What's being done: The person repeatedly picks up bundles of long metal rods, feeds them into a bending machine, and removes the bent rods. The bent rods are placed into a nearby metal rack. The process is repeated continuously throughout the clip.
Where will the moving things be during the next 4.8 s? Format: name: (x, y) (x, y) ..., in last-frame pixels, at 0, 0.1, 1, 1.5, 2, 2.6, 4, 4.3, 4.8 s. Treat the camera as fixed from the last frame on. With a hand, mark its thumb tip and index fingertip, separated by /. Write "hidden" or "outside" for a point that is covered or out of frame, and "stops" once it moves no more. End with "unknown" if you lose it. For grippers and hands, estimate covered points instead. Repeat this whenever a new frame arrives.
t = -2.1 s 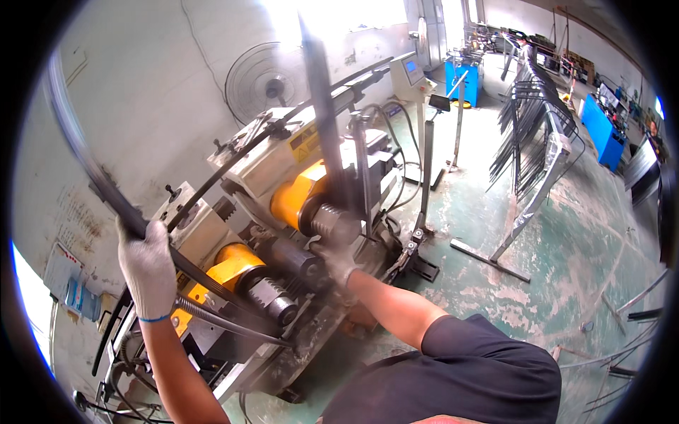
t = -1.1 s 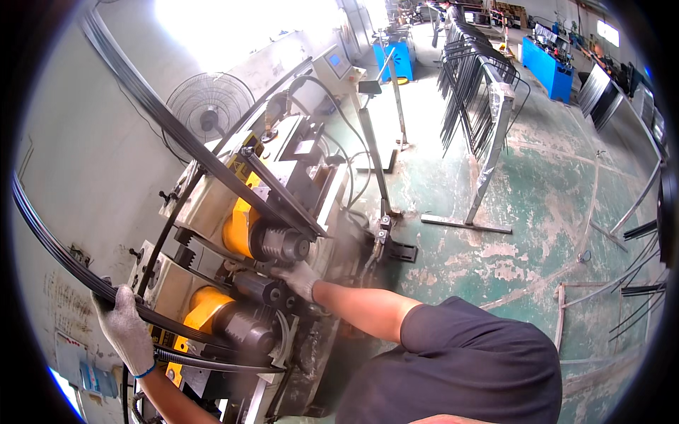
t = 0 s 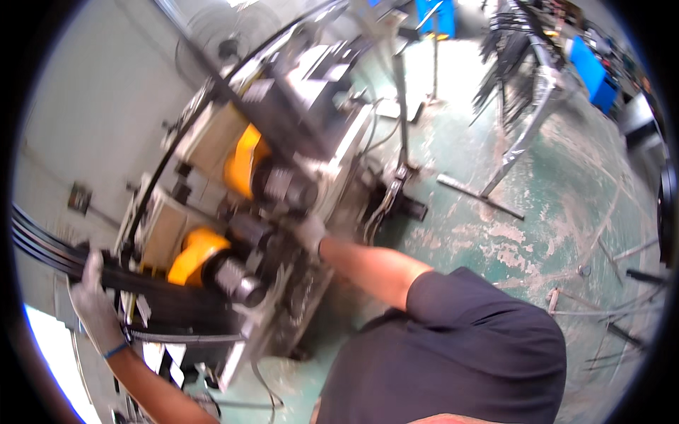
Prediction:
bundle of long black metal rods: (280, 254) (279, 249) (275, 252) (372, 235) (582, 134) (547, 66) hidden hidden hidden
left hand: (91, 253)/(101, 254) (94, 255)/(102, 255) (90, 264)/(96, 261) (127, 403)/(109, 377) (452, 272)/(457, 263) (498, 225)/(489, 226) outside outside outside
right hand: (282, 222)/(281, 217) (285, 221)/(282, 216) (285, 221)/(285, 219) (358, 225)/(356, 224) (569, 110)/(570, 114) (537, 72)/(538, 69) outside outside outside

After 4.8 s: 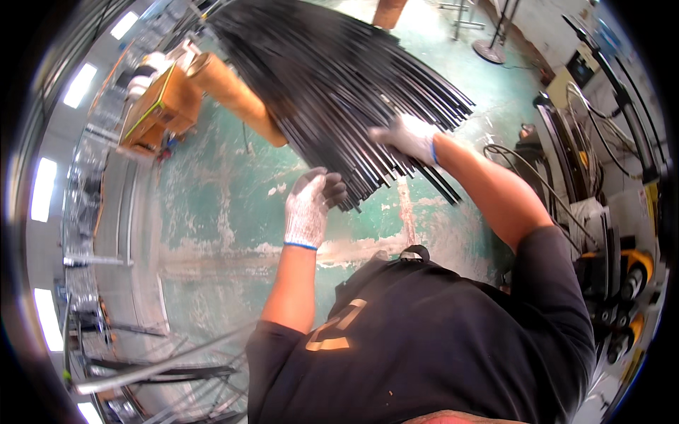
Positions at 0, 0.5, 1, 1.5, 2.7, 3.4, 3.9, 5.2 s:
bundle of long black metal rods: (345, 90) (384, 144) (537, 250) (605, 272) (607, 303) (605, 304) (596, 301) (592, 246)
left hand: (318, 178)/(323, 173) (363, 104)/(373, 109) (525, 131)/(526, 130) (586, 112)/(588, 116) (591, 138)/(593, 149) (598, 156)/(601, 164) (603, 176)/(602, 183) (529, 37)/(532, 46)
right hand: (372, 134)/(395, 150) (532, 353)/(538, 353) (545, 388)/(547, 382) (593, 354)/(591, 348) (605, 329)/(605, 325) (596, 336)/(593, 332) (559, 338)/(568, 337) (535, 298)/(532, 298)

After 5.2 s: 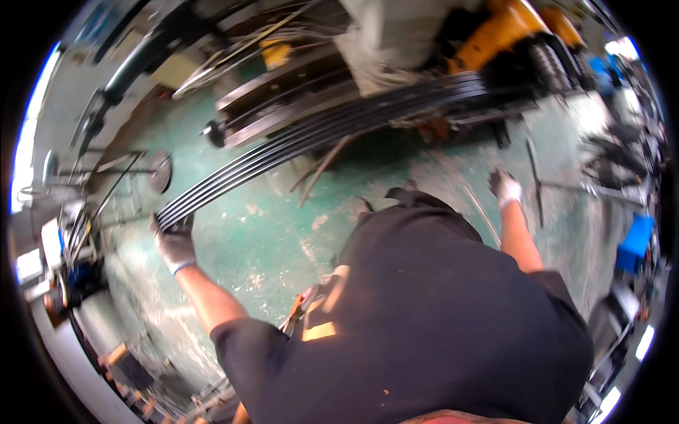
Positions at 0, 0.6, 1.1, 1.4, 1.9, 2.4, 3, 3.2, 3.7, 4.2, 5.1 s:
bundle of long black metal rods: (456, 93) (539, 86) (539, 86) (539, 86) (539, 86) (538, 73) (560, 81) (556, 82) (545, 85) stops
left hand: (152, 221)/(160, 206) (240, 204)/(255, 196) (388, 158)/(386, 159) (374, 144)/(374, 140) (314, 140)/(323, 128) (330, 92)/(327, 77) unknown
right hand: (494, 167)/(493, 169) (497, 156)/(494, 164) (507, 139)/(506, 147) (511, 165)/(508, 172) (543, 126)/(538, 127) (560, 78)/(549, 72) (559, 64)/(552, 60) (559, 65)/(553, 59) (564, 67)/(558, 61) (563, 68)/(559, 62) (557, 64)/(552, 59)

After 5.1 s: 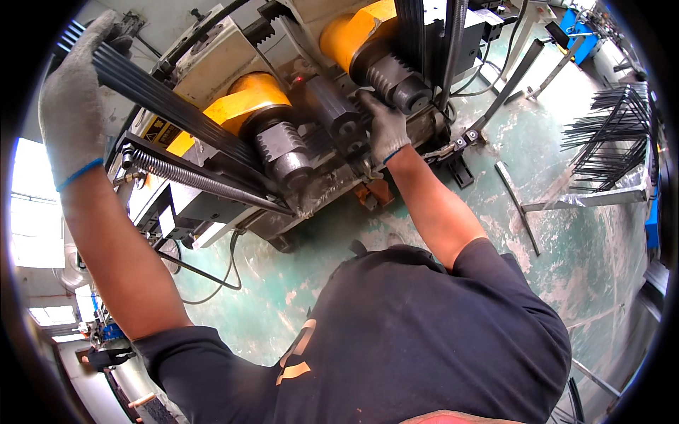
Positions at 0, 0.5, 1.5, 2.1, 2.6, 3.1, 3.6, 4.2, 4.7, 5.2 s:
bundle of long black metal rods: (339, 144) (339, 143) (346, 143) (550, 230) (650, 213) (640, 155) hidden hidden hidden hidden
left hand: (103, 52)/(108, 25) (103, 98)/(118, 80) (101, 94)/(112, 86) (200, 348)/(203, 313) (534, 253)/(534, 250) (526, 257)/(521, 254) (430, 371)/(427, 368) outside outside outside
right hand: (364, 99)/(362, 94) (364, 112)/(363, 107) (361, 110)/(361, 107) (540, 197)/(536, 197) (650, 187)/(654, 186) (627, 159)/(630, 155) (453, 324)/(446, 311) outside outside outside

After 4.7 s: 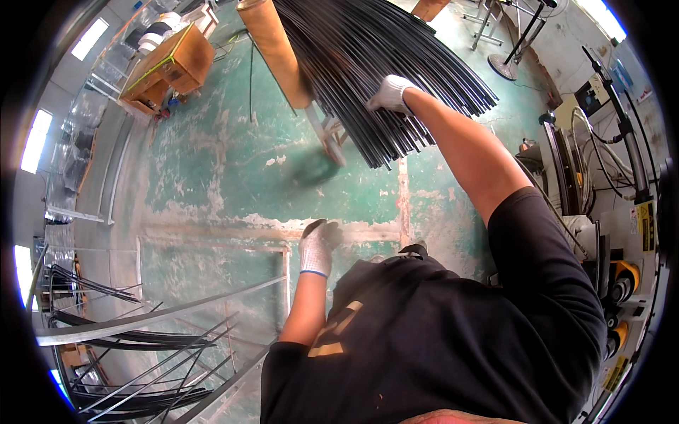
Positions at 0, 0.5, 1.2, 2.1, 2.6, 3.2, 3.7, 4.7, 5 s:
bundle of long black metal rods: hidden (394, 92) (511, 230) (597, 275) (599, 300) (593, 311) (594, 308) (593, 260) (584, 247)
left hand: (323, 225)/(324, 222) (364, 162)/(370, 162) (486, 113)/(494, 119) (595, 145)/(596, 152) (603, 188)/(602, 196) (596, 162)/(597, 169) (599, 168)/(600, 176) (574, 107)/(578, 119) (544, 61)/(549, 68)
right hand: (368, 108)/(381, 105) (454, 176)/(464, 189) (533, 396)/(534, 397) (579, 357)/(575, 355) (593, 332)/(591, 330) (584, 340)/(580, 334) (586, 338)/(585, 334) (508, 346)/(513, 345) (495, 312)/(495, 312)

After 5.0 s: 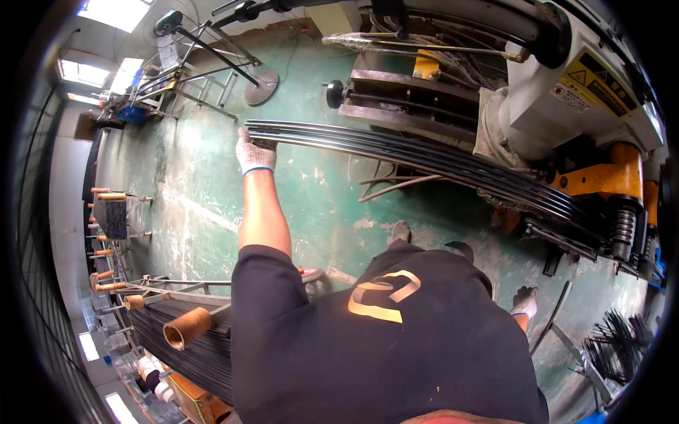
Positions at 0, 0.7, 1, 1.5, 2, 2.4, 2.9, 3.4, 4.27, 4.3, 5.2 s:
bundle of long black metal rods: (536, 196) (545, 201) (596, 229) (596, 229) (596, 229) (596, 229) (610, 219) (616, 240) (610, 238) stops
left hand: (242, 130)/(254, 122) (244, 130)/(253, 122) (237, 143)/(252, 133) (427, 203)/(438, 204) (444, 202)/(453, 202) (451, 185)/(463, 184) (488, 151)/(505, 150) (592, 64)/(572, 55) unknown
right hand: (521, 302)/(521, 296) (525, 287)/(524, 287) (528, 269)/(523, 271) (546, 270)/(541, 274) (545, 294)/(540, 294) (602, 269)/(601, 263) (630, 237)/(624, 229) (631, 229)/(627, 223) (632, 232)/(633, 225) stops

